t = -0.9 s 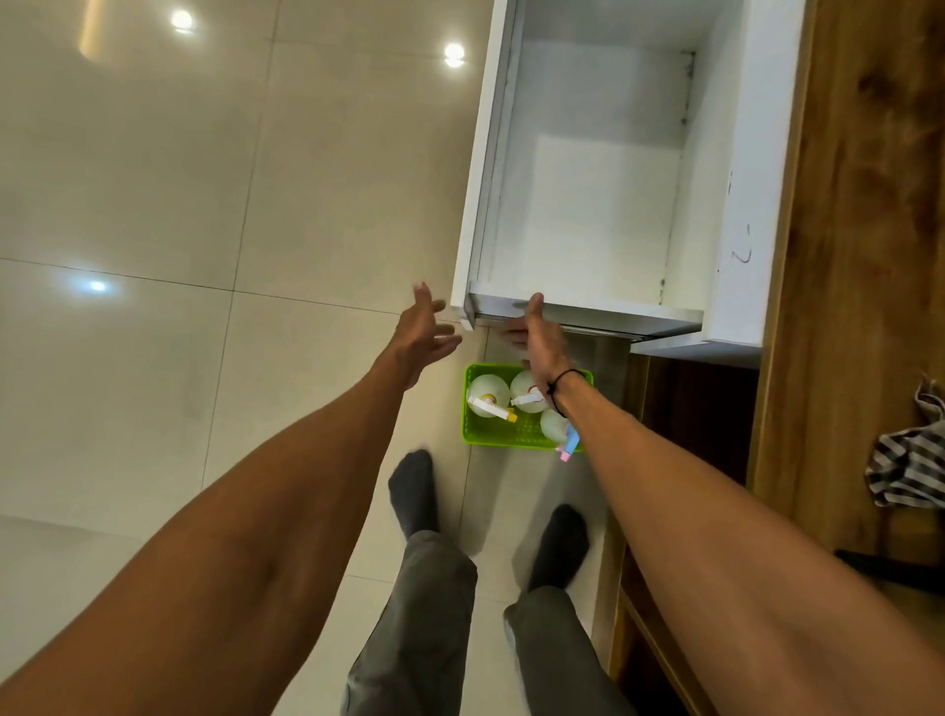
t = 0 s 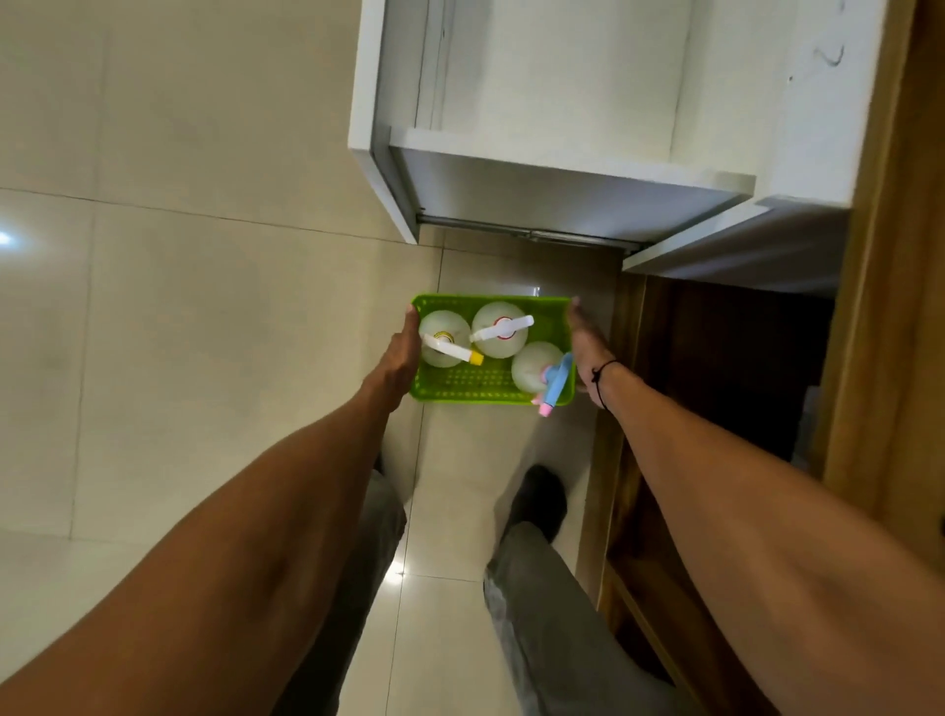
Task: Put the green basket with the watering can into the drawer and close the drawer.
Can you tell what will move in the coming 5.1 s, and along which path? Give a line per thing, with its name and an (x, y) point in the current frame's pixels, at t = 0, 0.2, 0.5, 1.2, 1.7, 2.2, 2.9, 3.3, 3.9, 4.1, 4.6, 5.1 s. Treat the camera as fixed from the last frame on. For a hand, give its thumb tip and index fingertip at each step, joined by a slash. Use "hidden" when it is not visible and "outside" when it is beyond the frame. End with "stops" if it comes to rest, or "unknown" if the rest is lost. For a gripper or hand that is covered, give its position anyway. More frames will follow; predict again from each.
green basket with spray bottles: (492, 350) (497, 354) (508, 386) hidden outside outside outside outside outside outside outside outside
white drawer: (561, 81) (561, 81) (561, 81) (561, 81) (561, 81) (561, 81) (561, 81) (561, 81) (561, 81) (561, 81) (561, 81) (574, 45)
left hand: (411, 302)/(440, 334) (404, 297)/(433, 339) (367, 300)/(395, 355) outside outside outside outside/(531, 17) outside/(501, 48) outside/(464, 63) outside/(466, 35) outside outside
right hand: (571, 294)/(566, 326) (591, 295)/(578, 333) (645, 296)/(614, 349) outside outside outside outside outside outside/(680, 24) outside/(670, 35) outside (379, 47)/(383, 33)

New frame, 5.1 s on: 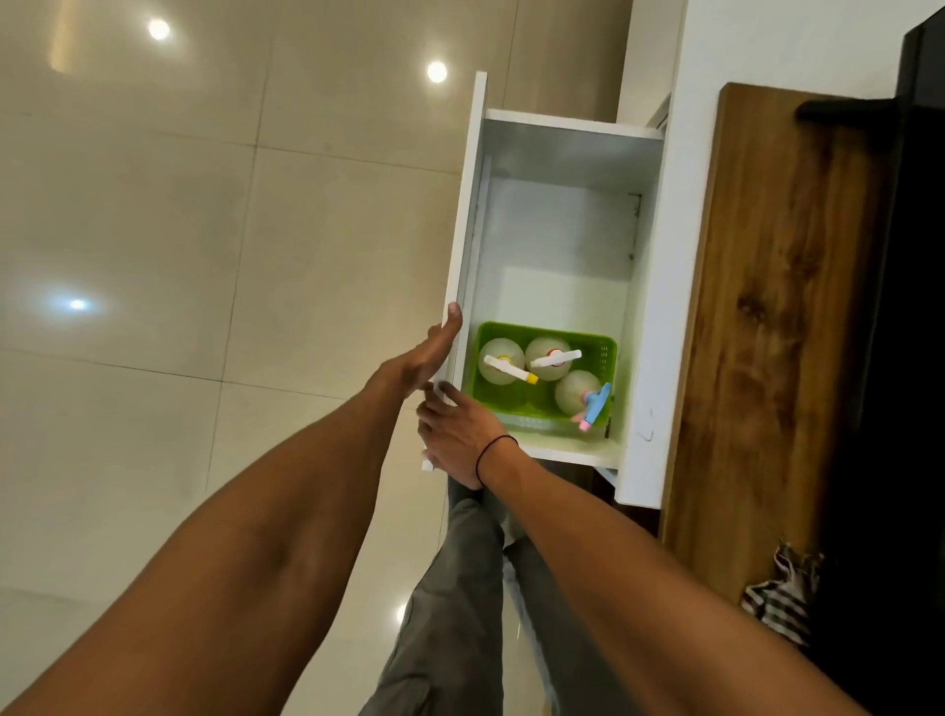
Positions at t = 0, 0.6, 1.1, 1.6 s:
white drawer: (549, 283) (585, 286) (596, 284) (615, 280)
left hand: (457, 303)/(442, 322) (529, 330)/(514, 343) (595, 350)/(569, 361) (646, 372)/(612, 379)
right hand: (428, 452)/(429, 422) (491, 455)/(493, 428) (536, 464)/(553, 445) (583, 474)/(606, 460)

